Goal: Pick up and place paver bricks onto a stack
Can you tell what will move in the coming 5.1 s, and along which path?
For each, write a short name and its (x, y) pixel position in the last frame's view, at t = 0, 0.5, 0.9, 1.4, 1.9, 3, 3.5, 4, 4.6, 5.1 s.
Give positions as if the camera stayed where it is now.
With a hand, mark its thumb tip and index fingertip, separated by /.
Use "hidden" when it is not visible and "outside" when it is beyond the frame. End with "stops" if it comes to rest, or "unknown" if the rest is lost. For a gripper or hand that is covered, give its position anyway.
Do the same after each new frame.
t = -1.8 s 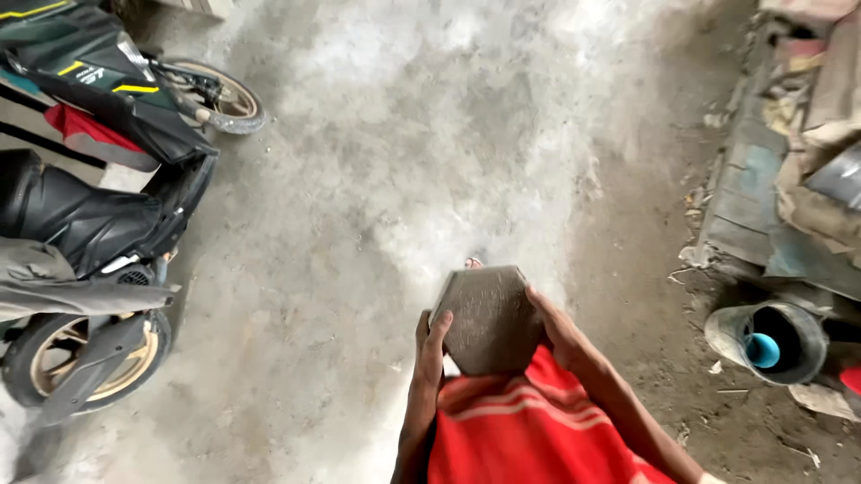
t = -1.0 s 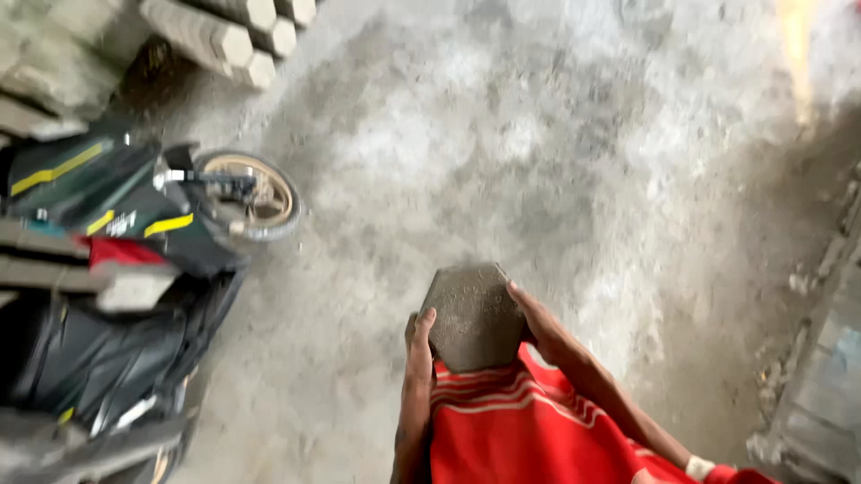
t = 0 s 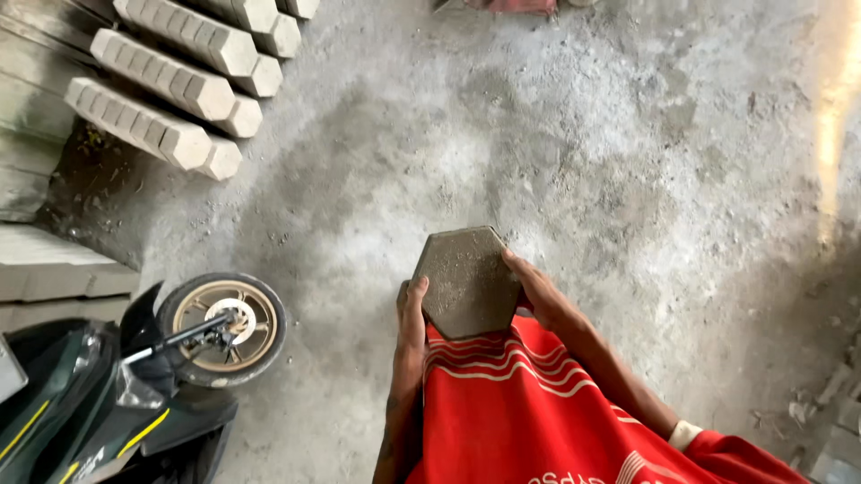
gray hexagonal paver brick: (467, 282) (439, 40) outside outside outside outside outside outside outside outside
left hand: (432, 265)/(419, 277) (400, 6)/(386, 55) outside outside outside outside outside outside outside outside
right hand: (502, 248)/(499, 258) (473, 4)/(468, 48) outside outside outside outside outside outside outside outside

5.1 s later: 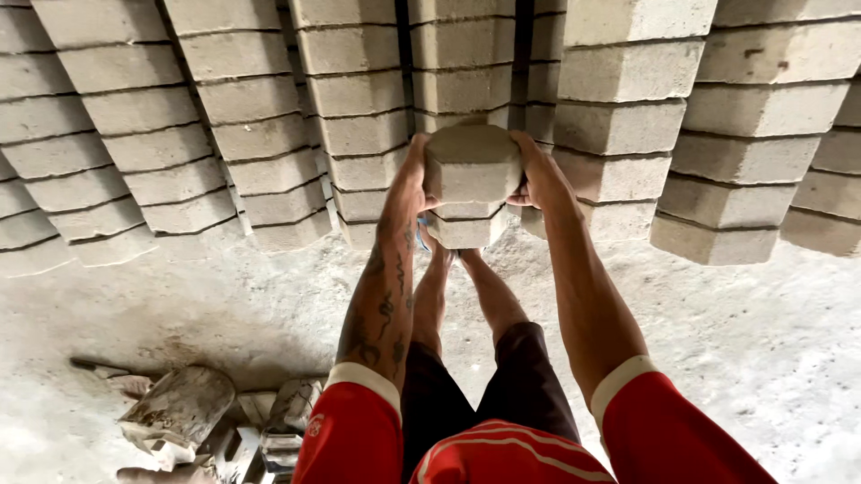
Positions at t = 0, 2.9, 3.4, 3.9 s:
right hand: (510, 124)/(524, 155) (511, 35)/(524, 11) (548, 39)/(494, 18) (549, 22)/(514, 12)

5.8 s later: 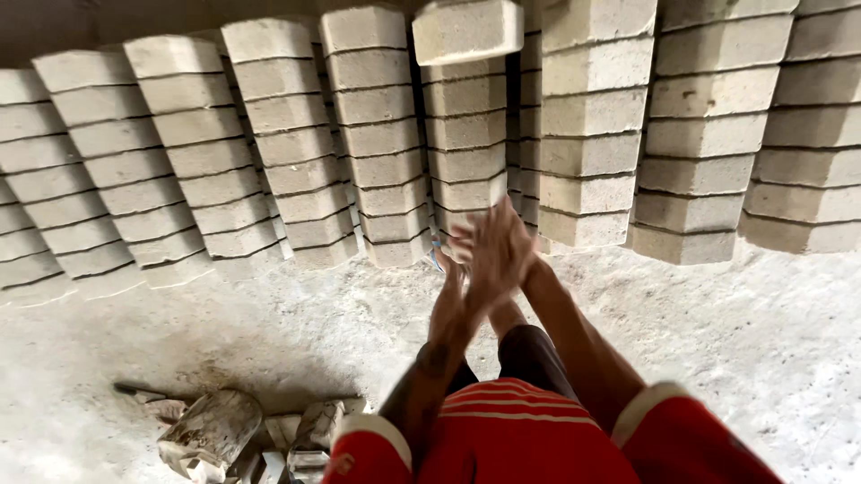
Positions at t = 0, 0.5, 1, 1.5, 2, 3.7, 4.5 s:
left hand: (537, 242)/(513, 200) (510, 407)/(496, 383) outside outside outside outside outside
right hand: (531, 217)/(490, 199) (553, 323)/(527, 327) (294, 412)/(293, 415) outside outside outside outside

